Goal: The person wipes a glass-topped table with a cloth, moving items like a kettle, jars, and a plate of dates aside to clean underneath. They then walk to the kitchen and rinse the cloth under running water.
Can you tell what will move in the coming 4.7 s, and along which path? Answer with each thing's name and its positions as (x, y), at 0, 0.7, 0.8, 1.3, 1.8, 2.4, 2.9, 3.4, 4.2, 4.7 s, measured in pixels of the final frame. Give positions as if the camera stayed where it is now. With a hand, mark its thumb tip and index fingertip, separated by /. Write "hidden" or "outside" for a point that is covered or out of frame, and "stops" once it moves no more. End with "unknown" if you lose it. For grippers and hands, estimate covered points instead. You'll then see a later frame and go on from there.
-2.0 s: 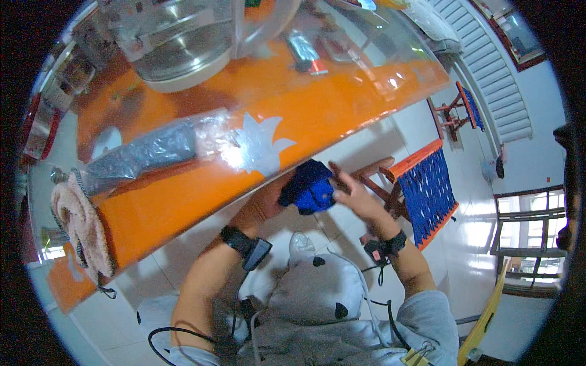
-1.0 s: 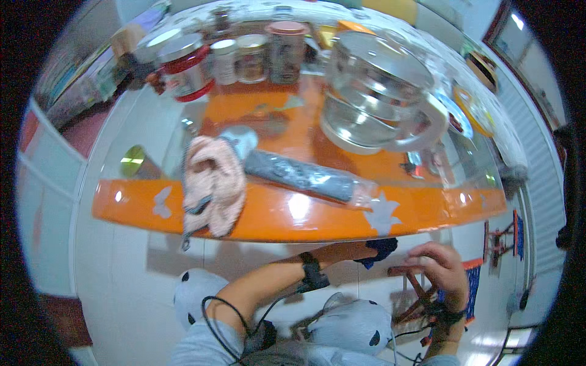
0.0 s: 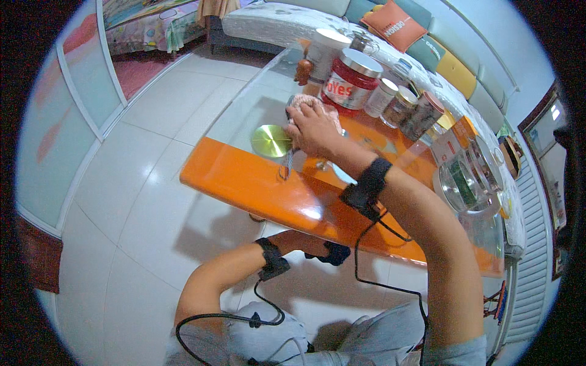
blue knitted cloth: (333, 253) (235, 253) (215, 249) (168, 236) (163, 227) (196, 208) (391, 187) (383, 207) (370, 169) (298, 160)
pink cleaning cloth: (311, 112) (252, 162) (250, 157) (242, 112) (343, 187) (319, 193) (385, 228) (386, 232) (452, 233) (465, 237)
remote control in plastic wrap: (424, 218) (424, 218) (424, 218) (424, 218) (424, 218) (424, 218) (424, 218) (428, 223) (420, 178) (360, 170)
left hand: (323, 253)/(334, 229) (219, 268)/(254, 244) (195, 257)/(235, 245) (147, 215)/(165, 229) (149, 205)/(152, 216) (166, 171)/(180, 152) (420, 197)/(406, 165) (402, 213)/(406, 195) (385, 166)/(392, 153) (314, 152)/(329, 137)
right hand: (286, 129)/(289, 110) (255, 219)/(232, 188) (254, 208)/(228, 180) (222, 136)/(220, 116) (333, 237)/(328, 198) (306, 245)/(299, 208) (388, 271)/(380, 255) (367, 271)/(366, 251) (445, 249)/(450, 236) (451, 253)/(454, 242)

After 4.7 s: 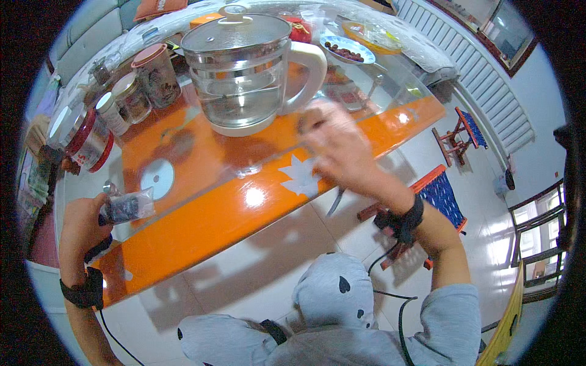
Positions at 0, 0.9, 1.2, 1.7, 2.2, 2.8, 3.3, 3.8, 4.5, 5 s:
blue knitted cloth: (99, 247) (84, 271) (110, 236) (141, 246) (144, 252) (142, 259) (149, 254) (153, 256) (161, 245) (246, 220)
pink cleaning cloth: (328, 126) (405, 96) (336, 135) (433, 99) (380, 77) (380, 71) (382, 72) (331, 91) (333, 110) (364, 103)
left hand: (103, 227)/(101, 204) (80, 237)/(72, 219) (99, 200)/(100, 182) (125, 234)/(137, 212) (133, 227)/(143, 216) (118, 227)/(131, 211) (137, 246)/(146, 229) (149, 253)/(154, 229) (129, 235)/(163, 216) (256, 179)/(259, 165)
right hand: (320, 161)/(312, 146) (393, 101)/(389, 97) (342, 169)/(330, 152) (427, 99)/(425, 98) (367, 85)/(363, 81) (400, 78)/(395, 68) (383, 77)/(380, 70) (344, 110)/(329, 97) (343, 132)/(330, 120) (368, 115)/(361, 102)

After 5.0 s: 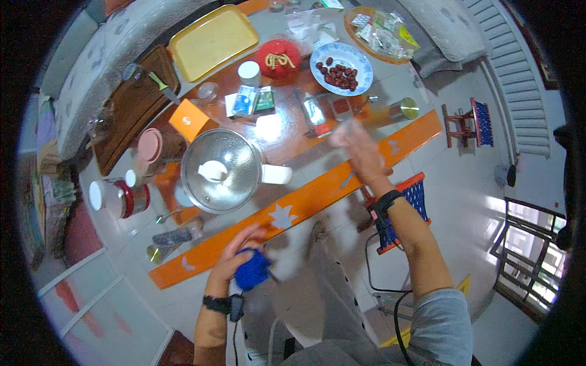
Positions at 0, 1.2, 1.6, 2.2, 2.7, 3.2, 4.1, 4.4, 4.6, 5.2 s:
blue knitted cloth: (251, 269) (260, 282) (247, 283) (246, 285) (247, 286) (249, 287) (278, 284) (321, 168) (328, 137) (324, 171)
pink cleaning cloth: (346, 135) (337, 121) (256, 163) (321, 108) (275, 111) (300, 116) (386, 85) (423, 95) (428, 116) (356, 69)
glass electric kettle: (223, 171) (219, 217) (209, 218) (207, 219) (209, 220) (209, 220) (208, 212) stops
blue and white plate of dates: (342, 70) (342, 70) (342, 70) (342, 70) (342, 70) (342, 70) (342, 70) (342, 70) (340, 67) (333, 101)
stack of small blue and green boxes: (250, 101) (250, 101) (250, 101) (250, 101) (232, 114) stops
left hand: (253, 255)/(255, 226) (250, 259)/(249, 250) (239, 262)/(239, 253) (240, 264)/(240, 253) (243, 265)/(242, 254) (243, 266)/(242, 258) (249, 258)/(266, 267) (307, 136)/(308, 137) (318, 106)/(316, 106) (314, 142)/(307, 138)
right hand: (347, 148)/(343, 136) (336, 133)/(334, 118) (259, 175)/(248, 166) (324, 121)/(325, 102) (286, 124)/(275, 108) (311, 135)/(300, 116) (388, 97)/(388, 83) (419, 104)/(422, 93) (423, 124)/(427, 113) (361, 82)/(359, 68)

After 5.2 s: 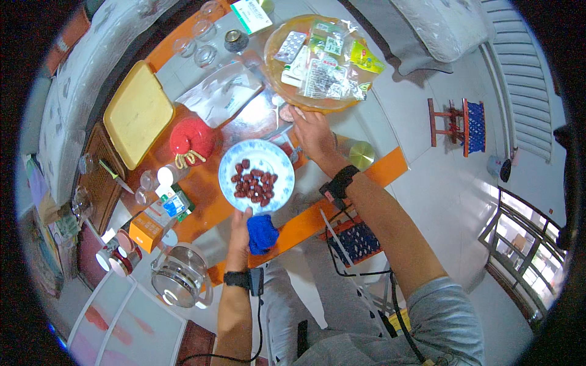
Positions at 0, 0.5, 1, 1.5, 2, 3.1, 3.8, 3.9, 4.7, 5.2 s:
blue knitted cloth: (262, 234) (257, 262) (255, 269) (254, 265) (253, 263) (252, 275) (268, 286) (275, 288) (371, 276) (412, 253)
pink cleaning cloth: (291, 113) (267, 106) (263, 149) (253, 137) (269, 157) stops
blue and white plate of dates: (256, 178) (238, 214) (231, 224) (226, 223) stops
small white plastic scrap: (277, 110) (277, 110) (277, 110) (277, 110) hidden (260, 174) (312, 193) (347, 201) hidden hidden
left hand: (249, 209)/(247, 197) (242, 242)/(237, 230) (239, 249)/(237, 239) (237, 247)/(234, 236) (237, 246)/(234, 235) (238, 255)/(243, 248) (257, 274)/(263, 263) (265, 277)/(269, 266) (371, 260)/(369, 251) (406, 238)/(408, 236)
right hand: (298, 129)/(295, 111) (271, 119)/(261, 102) (270, 158)/(255, 156) (257, 149)/(248, 142) (271, 186)/(268, 179) (270, 190)/(266, 185) (334, 213)/(334, 209) (368, 215)/(367, 208) (470, 193)/(468, 193) (468, 195)/(466, 193)

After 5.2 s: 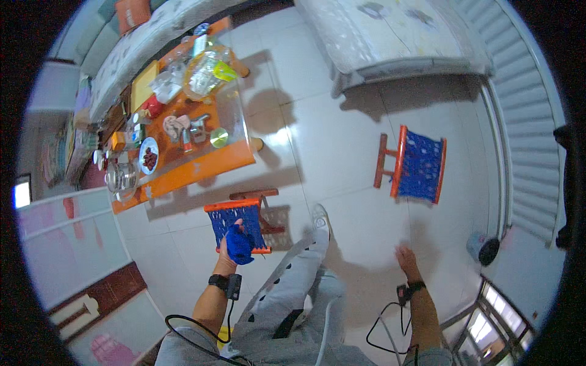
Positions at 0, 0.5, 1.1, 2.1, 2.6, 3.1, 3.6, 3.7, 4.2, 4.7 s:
blue knitted cloth: (239, 244) (234, 216) (205, 201) (182, 185) (183, 184) (177, 172) (197, 134) (213, 124) (198, 155) (195, 196)
pink cleaning cloth: (176, 126) (176, 126) (172, 126) (183, 106) (188, 148) (194, 95) (236, 124) (244, 124) (224, 98) (209, 78)
amber dish of packets and pills: (207, 73) (207, 73) (207, 73) (207, 73) (207, 73) (207, 73) (207, 73) (207, 73) (192, 100) (177, 146)
left hand: (236, 224)/(239, 224) (223, 197)/(232, 195) (188, 196)/(192, 192) (172, 184)/(181, 180) (174, 181)/(180, 176) (168, 165)/(177, 162) (195, 113)/(200, 112) (208, 106)/(211, 108) (194, 138)/(199, 138) (187, 185)/(192, 188)
right hand: (395, 252)/(396, 249) (378, 206)/(377, 202) (182, 142)/(174, 135) (180, 115)/(174, 111) (192, 145)/(187, 143) (192, 104)/(185, 96) (228, 137)/(227, 135) (241, 137)/(236, 136) (231, 131)/(228, 127) (203, 84)/(204, 80)

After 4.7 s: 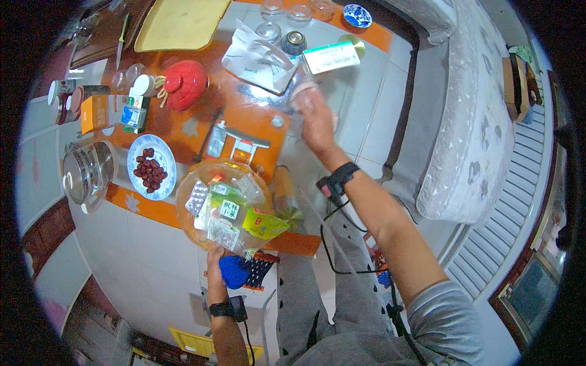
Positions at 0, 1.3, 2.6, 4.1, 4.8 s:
blue knitted cloth: (234, 271) (232, 231) (293, 247) (319, 190) (311, 114)
pink cleaning cloth: (305, 94) (345, 129) (376, 50) (306, 100) (310, 72)
amber dish of packets and pills: (226, 207) (223, 159) (216, 165) stops
white and teal medicine box: (331, 58) (331, 58) (331, 58) (293, 149) hidden
left hand: (220, 248)/(223, 248) (214, 203)/(223, 207) (272, 218)/(276, 205) (305, 166)/(272, 169) (292, 94)/(263, 82)
right hand: (299, 110)/(302, 98) (354, 145)/(352, 133) (378, 67)/(375, 52) (312, 112)/(302, 110) (318, 94)/(306, 82)

